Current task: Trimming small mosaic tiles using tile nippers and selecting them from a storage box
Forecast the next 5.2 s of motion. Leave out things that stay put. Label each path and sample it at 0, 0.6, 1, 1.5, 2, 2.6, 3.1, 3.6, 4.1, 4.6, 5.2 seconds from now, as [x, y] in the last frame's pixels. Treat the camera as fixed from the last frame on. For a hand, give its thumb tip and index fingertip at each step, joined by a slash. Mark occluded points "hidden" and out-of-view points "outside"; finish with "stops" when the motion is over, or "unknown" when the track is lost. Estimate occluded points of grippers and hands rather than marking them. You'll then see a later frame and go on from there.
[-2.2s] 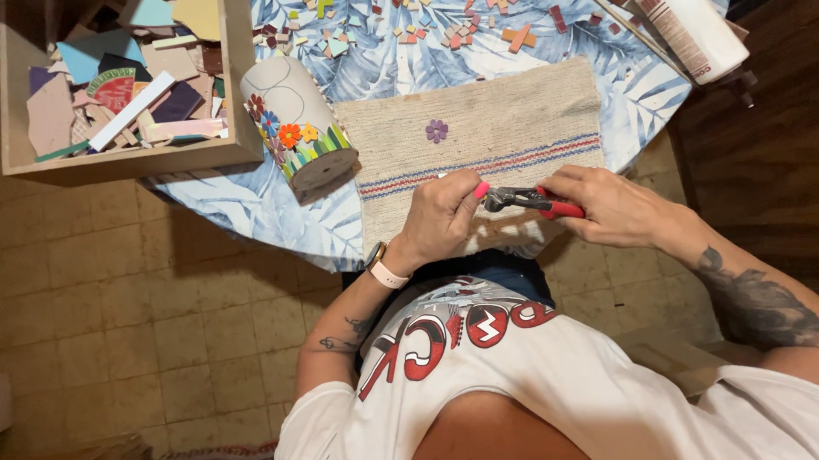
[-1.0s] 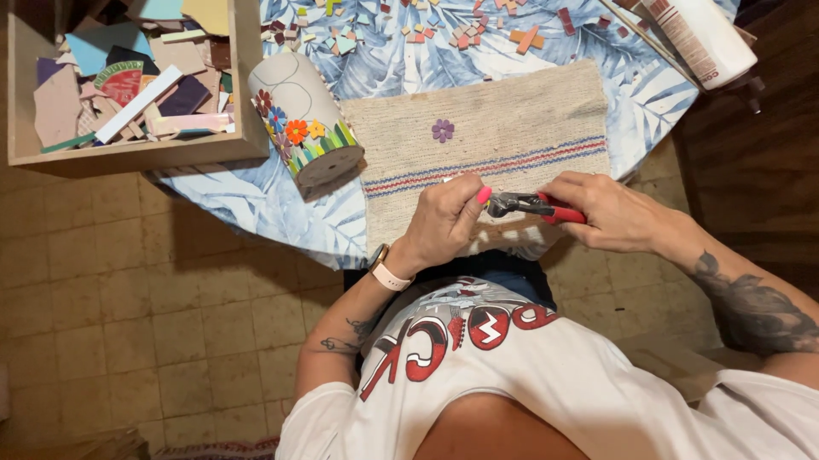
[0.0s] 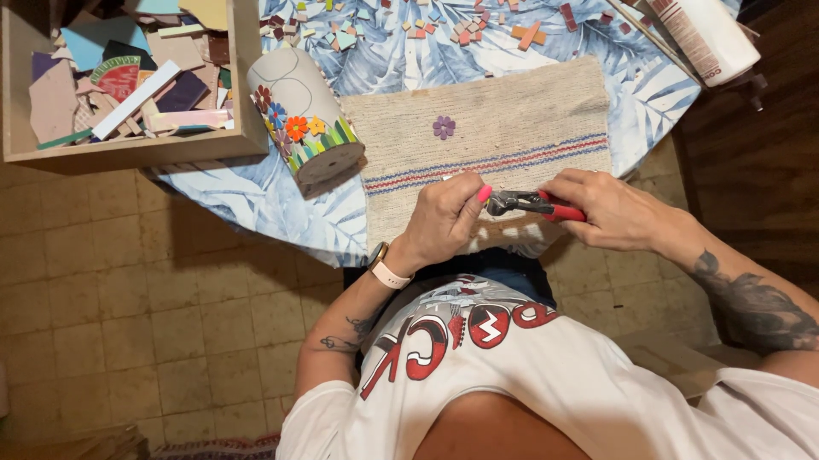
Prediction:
red-handled tile nippers: [535, 203] [533, 202] [560, 145] [561, 124] stops
tiny yellow tile piece: [486, 203] [486, 200] [480, 182] [473, 162] [471, 148] [479, 154] [476, 160] [481, 171] [487, 181] [493, 186] [479, 192]
left hand: [484, 192]/[480, 206] [484, 188]/[479, 205] [473, 175]/[477, 200] [467, 153]/[476, 175] [456, 135]/[474, 161] [461, 147]/[481, 162] [463, 150]/[482, 159] [476, 164]/[486, 184] [482, 174]/[490, 199] [488, 175]/[486, 209] [471, 179]/[472, 211]
right hand: [564, 224]/[543, 197] [562, 223]/[550, 207] [557, 173]/[581, 142] [541, 148]/[556, 121] [472, 170]/[470, 147] [480, 168]/[480, 151] [481, 170]/[478, 157] [493, 179]/[488, 163] [490, 186]/[496, 177] [492, 189]/[502, 184] [556, 166]/[587, 166]

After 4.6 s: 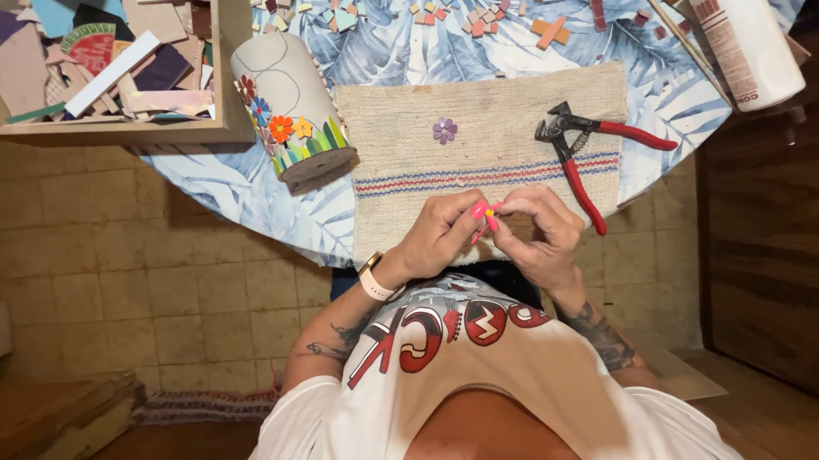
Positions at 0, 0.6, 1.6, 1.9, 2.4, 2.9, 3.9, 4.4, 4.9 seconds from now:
red-handled tile nippers: [573, 134] [573, 134] [540, 153] [517, 195] [516, 197] [514, 198] [549, 205] [548, 204] [554, 200]
tiny yellow tile piece: [489, 212] [472, 219] [460, 229] [464, 205] [469, 185] [466, 187] [469, 209] [477, 211] [485, 213]
left hand: [484, 203]/[478, 236] [464, 206]/[463, 237] [459, 217]/[455, 249] [461, 194]/[458, 228] [464, 176]/[456, 199] [460, 177]/[452, 200] [465, 200]/[473, 225] [464, 212]/[487, 221] [480, 243]/[497, 217]
right hand: [487, 214]/[499, 210] [562, 183]/[595, 186] [544, 205]/[559, 183] [531, 215]/[524, 192] [542, 221]/[523, 190] [534, 226]/[519, 187] [473, 217]/[496, 202] [476, 219]/[505, 201] [486, 217]/[514, 197]

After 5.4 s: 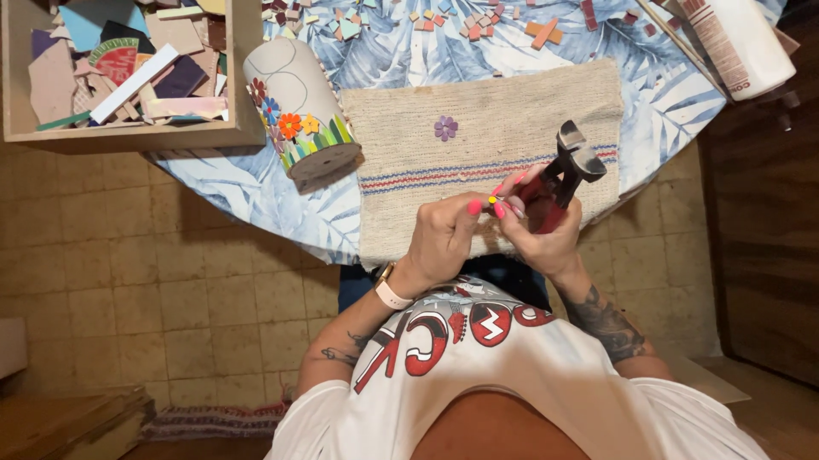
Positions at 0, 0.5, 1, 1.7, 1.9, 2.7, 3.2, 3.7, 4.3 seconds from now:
red-handled tile nippers: [561, 179] [554, 179] [528, 193] [525, 194] [524, 193] [525, 197] [533, 202] [535, 205] [534, 196]
tiny yellow tile piece: [491, 199] [492, 206] [470, 183] [476, 184] [477, 183] [474, 185] [479, 201] [479, 207] [477, 196]
left hand: [479, 198]/[505, 206] [489, 196]/[486, 224] [461, 173]/[461, 204] [472, 174]/[466, 192] [470, 174]/[467, 193] [470, 178]/[466, 197] [476, 191]/[457, 203] [478, 197]/[458, 207] [472, 188]/[472, 197]
right hand: [494, 204]/[517, 183] [493, 208]/[513, 184] [555, 221]/[543, 190] [546, 223]/[534, 188] [547, 225]/[536, 188] [546, 224]/[536, 198] [570, 227]/[539, 186] [573, 229]/[544, 193] [572, 221]/[546, 191]

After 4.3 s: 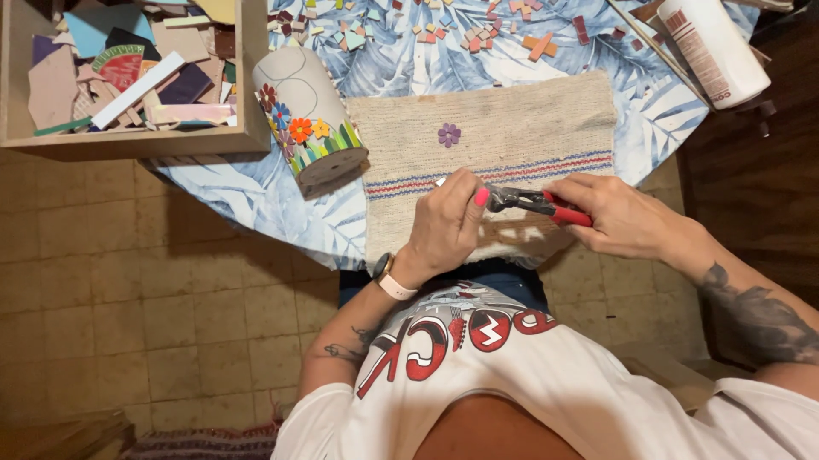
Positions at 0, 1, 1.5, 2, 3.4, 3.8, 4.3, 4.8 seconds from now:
left hand: [482, 193]/[479, 203] [478, 195]/[477, 211] [476, 196]/[473, 214] [476, 199]/[476, 216] [484, 202]/[476, 219] [478, 200]/[467, 220] [478, 203]/[468, 223] [485, 204]/[475, 226]
right hand: [572, 226]/[546, 198] [564, 231]/[543, 199] [560, 234]/[538, 200] [558, 229]/[551, 213] [558, 229]/[564, 214] [554, 218]/[572, 186] [552, 218]/[574, 185] [578, 213]/[582, 192]

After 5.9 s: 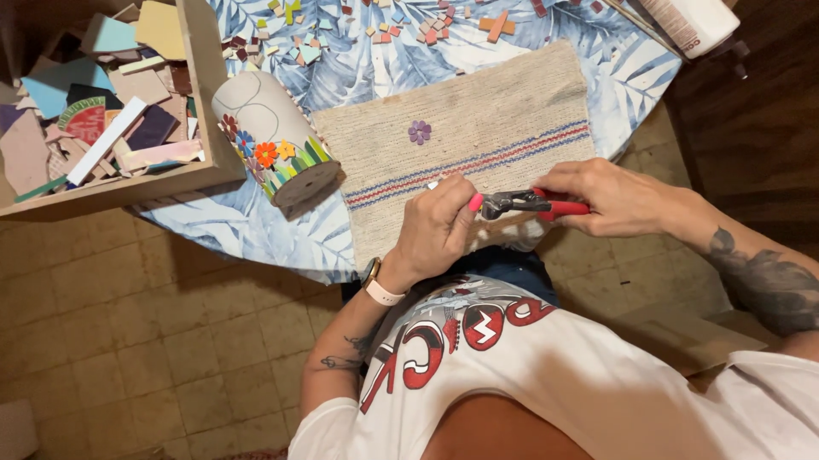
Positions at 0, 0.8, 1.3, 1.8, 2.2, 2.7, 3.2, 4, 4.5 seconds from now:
red-handled tile nippers: [527, 202] [525, 201] [527, 204] [530, 205] [532, 207] [559, 121] [546, 111] stops
tiny yellow tile piece: hidden hidden hidden hidden hidden hidden [447, 176] [449, 154] [447, 126]
left hand: [475, 199]/[469, 210] [469, 198]/[463, 213] [471, 200]/[465, 214] [471, 204]/[464, 216] [474, 208]/[468, 219] [455, 194]/[455, 215] [437, 172]/[451, 189] [435, 197]/[431, 183] [393, 207]/[391, 198]
right hand: [558, 223]/[534, 197] [561, 220]/[532, 192] [563, 222]/[536, 199] [561, 223]/[535, 204] [569, 221]/[560, 220] [550, 155]/[577, 108] [486, 180]/[480, 169] [459, 159]/[455, 154] [458, 129]/[456, 124]

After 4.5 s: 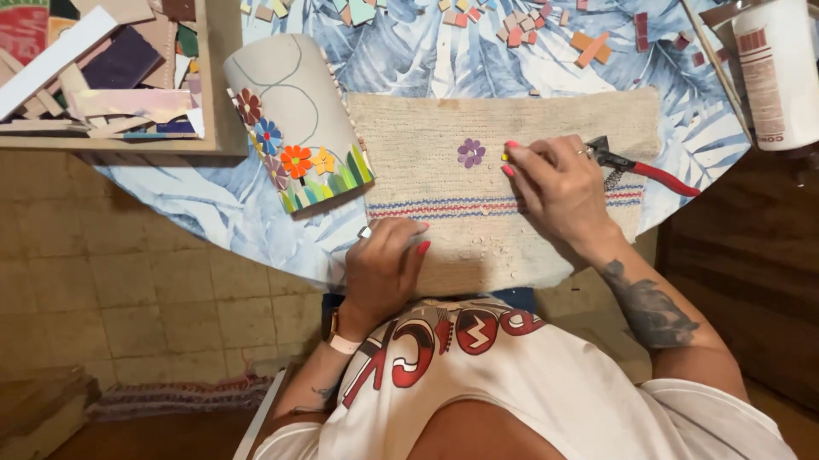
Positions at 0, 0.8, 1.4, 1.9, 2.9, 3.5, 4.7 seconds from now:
tiny yellow tile piece: [505, 157] [501, 155] [465, 150] [462, 151] [460, 150] [460, 151] [494, 220]
left hand: [429, 245]/[425, 229] [426, 243]/[423, 234] [424, 243]/[424, 232] [423, 244]/[422, 234] [421, 244]/[422, 235] [422, 245]/[423, 235] [449, 369]/[469, 360]
right hand: [517, 164]/[517, 158] [510, 162]/[517, 155] [474, 156]/[482, 148] [473, 157]/[480, 149] [474, 156]/[479, 152] [477, 162]/[480, 157] [581, 229]/[614, 238]

